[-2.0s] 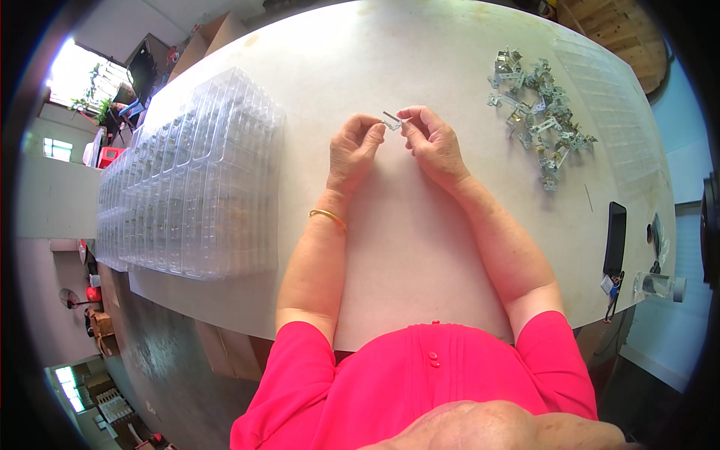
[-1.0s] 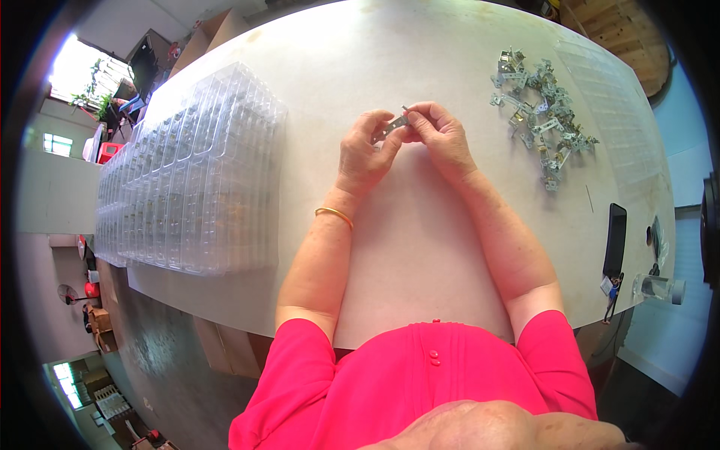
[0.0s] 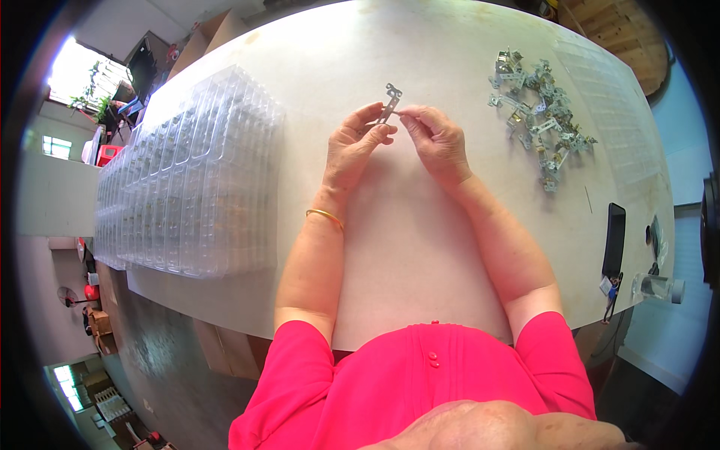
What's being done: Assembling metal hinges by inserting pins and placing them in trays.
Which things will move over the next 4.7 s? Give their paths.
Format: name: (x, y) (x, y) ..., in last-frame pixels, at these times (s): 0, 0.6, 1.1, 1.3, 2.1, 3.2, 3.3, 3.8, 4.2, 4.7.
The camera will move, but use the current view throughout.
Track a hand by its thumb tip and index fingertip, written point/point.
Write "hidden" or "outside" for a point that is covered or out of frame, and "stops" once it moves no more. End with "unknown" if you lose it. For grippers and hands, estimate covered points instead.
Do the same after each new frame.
bent metal hinge bracket: (388, 107) (396, 108) (401, 109) (416, 119) (426, 117) (185, 187) (187, 186) hidden hidden hidden
thin metal pin: (397, 114) (395, 122) (424, 100) (431, 100) (457, 113) (437, 128) (436, 129) (422, 135) (405, 141) (385, 149)
left hand: (385, 126)/(381, 105) (394, 134)/(384, 101) (399, 130)/(390, 105) (409, 138)/(405, 115) (416, 131)/(411, 126) (180, 195)/(179, 196) (184, 199)/(182, 199) (187, 193)/(181, 191) (439, 154)/(439, 152) (529, 147)/(515, 143)
right hand: (408, 118)/(406, 111) (407, 129)/(404, 126) (429, 109)/(424, 105) (435, 107)/(429, 102) (458, 122)/(454, 117) (443, 134)/(437, 131) (441, 135)/(436, 132) (430, 142)/(424, 138) (411, 156)/(408, 146) (392, 164)/(394, 152)

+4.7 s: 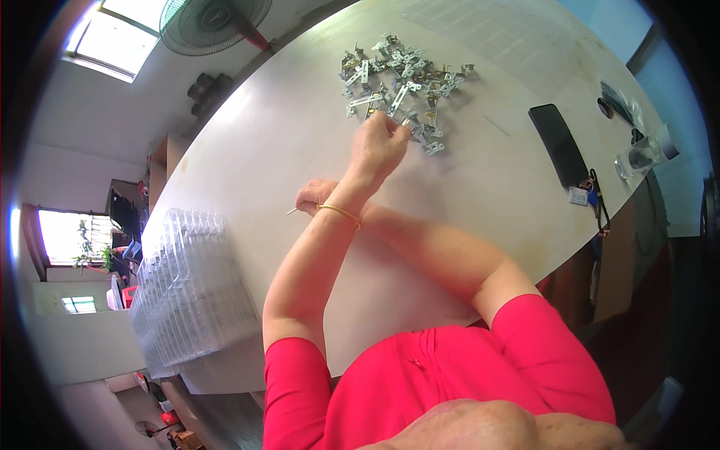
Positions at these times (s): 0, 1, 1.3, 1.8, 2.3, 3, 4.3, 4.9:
thin metal pin: (292, 210) (289, 217) (296, 211) (308, 201) (304, 172) (308, 178) (307, 177) (301, 184)
bent metal hinge bracket: hidden (379, 99) (361, 120) (341, 134) (281, 180) (301, 186) (291, 186) (309, 192)
left hand: (399, 126)/(389, 132) (387, 107)/(379, 104) (371, 123)/(367, 118) (336, 123)/(339, 119) (276, 187)/(283, 189) (295, 192)/(299, 197) (285, 195)/(291, 199) (299, 201)/(302, 202)
right hand: (304, 218)/(301, 208) (300, 224)/(302, 214) (306, 215)/(311, 212) (299, 206)/(299, 205) (313, 178)/(313, 179) (316, 181)/(314, 176) (317, 183)/(315, 181) (319, 184)/(312, 183)

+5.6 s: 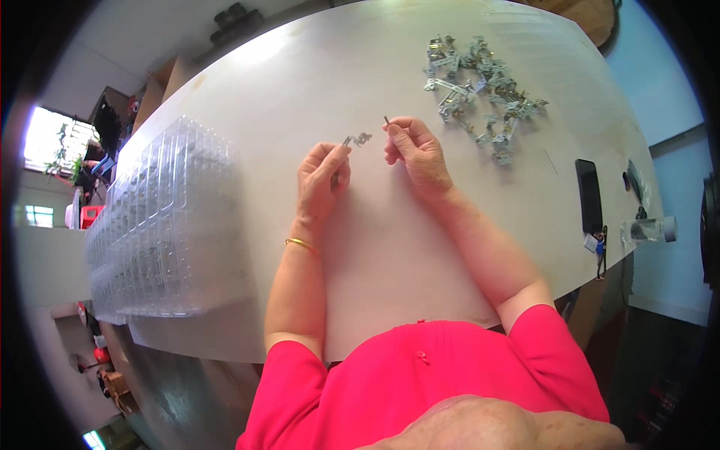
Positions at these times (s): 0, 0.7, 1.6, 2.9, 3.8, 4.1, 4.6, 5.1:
thin metal pin: (387, 121) (384, 124) (359, 144) (373, 133) (363, 142) (361, 142) (371, 133) (369, 137)
bent metal hinge bracket: (354, 141) (361, 133) (345, 144) (372, 155) (347, 144) (363, 151) (370, 157) (359, 156)
left hand: (345, 148)/(345, 157) (329, 142)/(343, 128) (339, 144)/(345, 138) (359, 155)/(362, 145) (343, 146)/(345, 139) (352, 151)/(354, 140) (366, 161)/(359, 149) (361, 156)/(351, 141)
right hand: (391, 128)/(386, 129) (392, 130)/(386, 130) (368, 150)/(364, 151) (375, 144)/(376, 139) (373, 148)/(371, 146) (377, 148)/(370, 144) (375, 142)/(373, 144) (378, 141)/(374, 143)

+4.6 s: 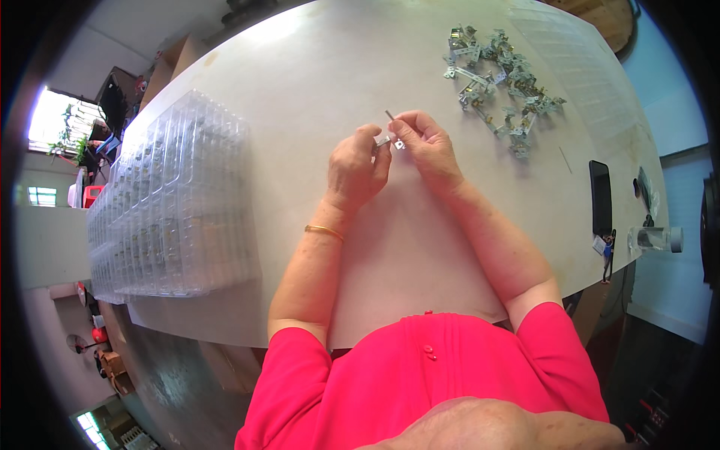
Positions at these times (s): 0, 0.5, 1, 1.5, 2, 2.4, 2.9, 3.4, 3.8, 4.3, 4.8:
thin metal pin: (390, 116) (388, 120) (399, 108) (383, 123) (385, 124) (413, 105) (417, 103) (415, 97) (407, 105) (395, 112) (393, 118)
bent metal hinge bracket: (387, 139) (376, 138) (391, 132) (377, 110) (377, 109) (398, 126) (401, 128) (388, 112) (241, 98) (160, 132) (170, 137)
left hand: (382, 143)/(377, 131) (379, 138)/(369, 122) (377, 137)/(385, 129) (377, 136)/(367, 110) (376, 135)/(366, 110) (388, 138)/(391, 125) (396, 138)/(390, 131) (378, 130)/(374, 124) (231, 131)/(232, 121) (157, 144)/(154, 146) (170, 147)/(167, 150)
right hand: (394, 125)/(391, 127) (396, 124)/(392, 126) (406, 113)/(403, 114) (392, 132)/(394, 130) (395, 132)/(396, 131) (417, 112)/(411, 111) (421, 109)/(416, 110) (422, 106)/(416, 104) (410, 111)/(407, 111) (400, 118)/(397, 116) (398, 124)/(396, 122)

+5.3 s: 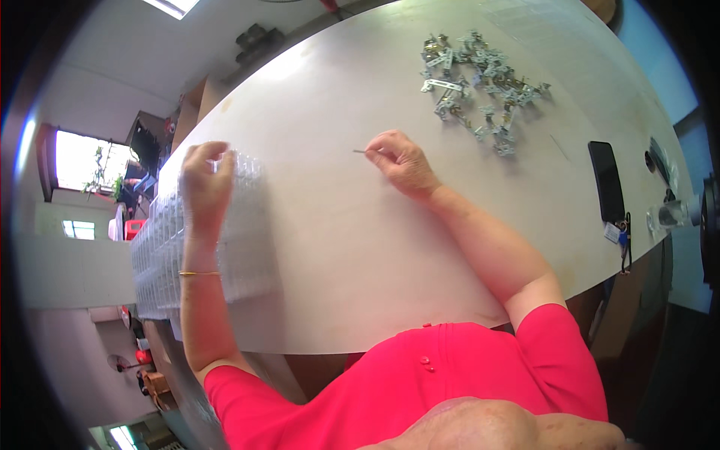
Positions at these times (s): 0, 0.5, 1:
left hand: (229, 153)/(225, 149) (429, 88)/(434, 85) (434, 89)/(441, 88)

